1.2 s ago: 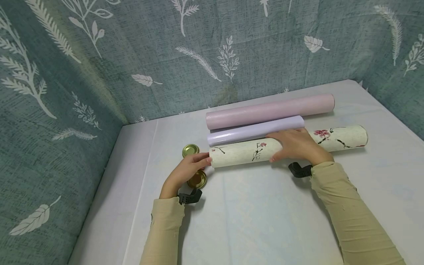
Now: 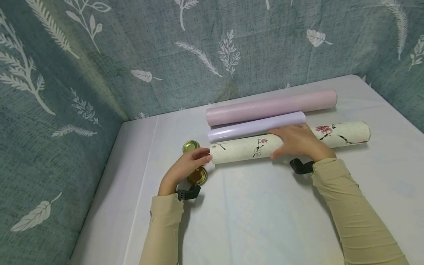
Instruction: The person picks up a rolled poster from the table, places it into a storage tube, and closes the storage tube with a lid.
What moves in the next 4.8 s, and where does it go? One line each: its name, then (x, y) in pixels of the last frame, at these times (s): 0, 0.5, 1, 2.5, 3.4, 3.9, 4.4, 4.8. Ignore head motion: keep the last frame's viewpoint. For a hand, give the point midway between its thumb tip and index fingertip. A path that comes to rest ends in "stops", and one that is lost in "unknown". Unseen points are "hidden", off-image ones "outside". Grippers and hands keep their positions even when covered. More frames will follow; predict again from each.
gold metal lid: (197, 175) (197, 175) (198, 175) (196, 157) (204, 156) stops
left hand: (205, 154) (196, 162) (196, 166) (192, 154) (198, 151) (204, 153) (202, 148) (204, 146)

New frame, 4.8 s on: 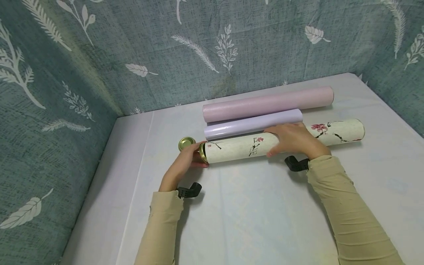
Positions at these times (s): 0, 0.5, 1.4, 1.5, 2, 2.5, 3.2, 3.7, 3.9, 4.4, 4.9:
left hand: (200, 143) (201, 147) (201, 146) (201, 146) (202, 149) (203, 149) (203, 153) (198, 149) (196, 144) (199, 136) (200, 136)
right hand: (259, 144) (260, 144) (260, 144) (260, 143) (260, 144) (261, 143) (262, 147) (259, 129) (258, 123) (254, 108) (248, 99)

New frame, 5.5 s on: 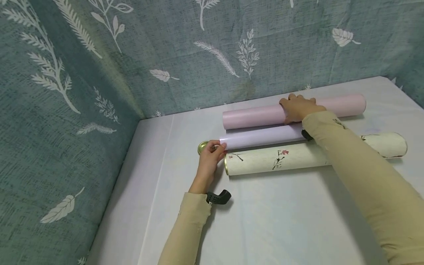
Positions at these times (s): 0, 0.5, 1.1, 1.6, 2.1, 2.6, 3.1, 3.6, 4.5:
pink storage tube: (293, 113) (295, 106) (305, 113) (305, 122) (307, 122) (312, 123) stops
rolled lavender-white poster: (272, 136) (270, 135) (262, 136) (256, 138) (247, 139) (232, 139) (230, 141) (231, 143) (226, 144)
left hand: (220, 144) (217, 142) (211, 138) (204, 141) (197, 138) (183, 138) (182, 139) (187, 140) (184, 143)
right hand: (276, 113) (279, 108) (293, 115) (292, 124) (297, 123) (300, 123) (298, 125) stops

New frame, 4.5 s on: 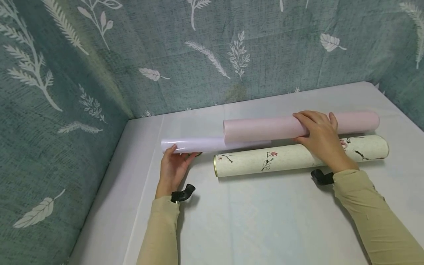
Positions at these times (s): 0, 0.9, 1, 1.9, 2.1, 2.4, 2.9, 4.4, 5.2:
rolled lavender-white poster: (216, 144) (187, 139) (185, 140) (175, 137) (175, 137) (177, 137) (179, 137) (185, 141) (187, 143)
left hand: (173, 143) (151, 145) (149, 146) (135, 152) (135, 151) (138, 151) (139, 150) (142, 148) (142, 147)

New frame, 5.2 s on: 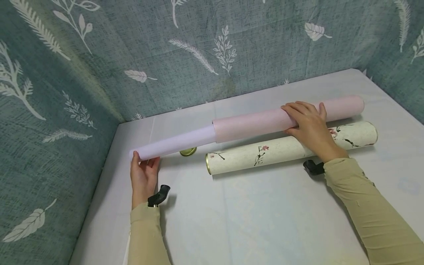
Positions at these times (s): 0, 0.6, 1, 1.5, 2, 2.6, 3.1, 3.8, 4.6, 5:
rolled lavender-white poster: (179, 143) (179, 143) (179, 142) (180, 142) (180, 142) (180, 142) (182, 142) (183, 141) (187, 140) (188, 140)

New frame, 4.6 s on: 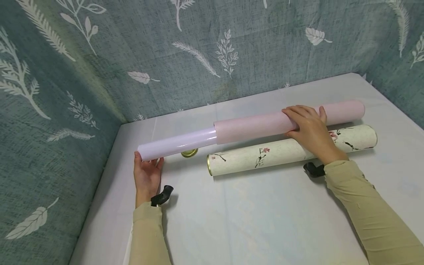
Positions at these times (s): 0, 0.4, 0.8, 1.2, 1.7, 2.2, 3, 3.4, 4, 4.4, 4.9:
rolled lavender-white poster: (188, 141) (189, 141) (191, 141) (192, 140) (194, 139) (197, 138) (200, 136) (203, 135) (207, 135) (211, 134) (215, 134)
left hand: (138, 149) (139, 149) (141, 148) (142, 147) (143, 146) (148, 145) (150, 144) (154, 142) (158, 141) (162, 141) (165, 140)

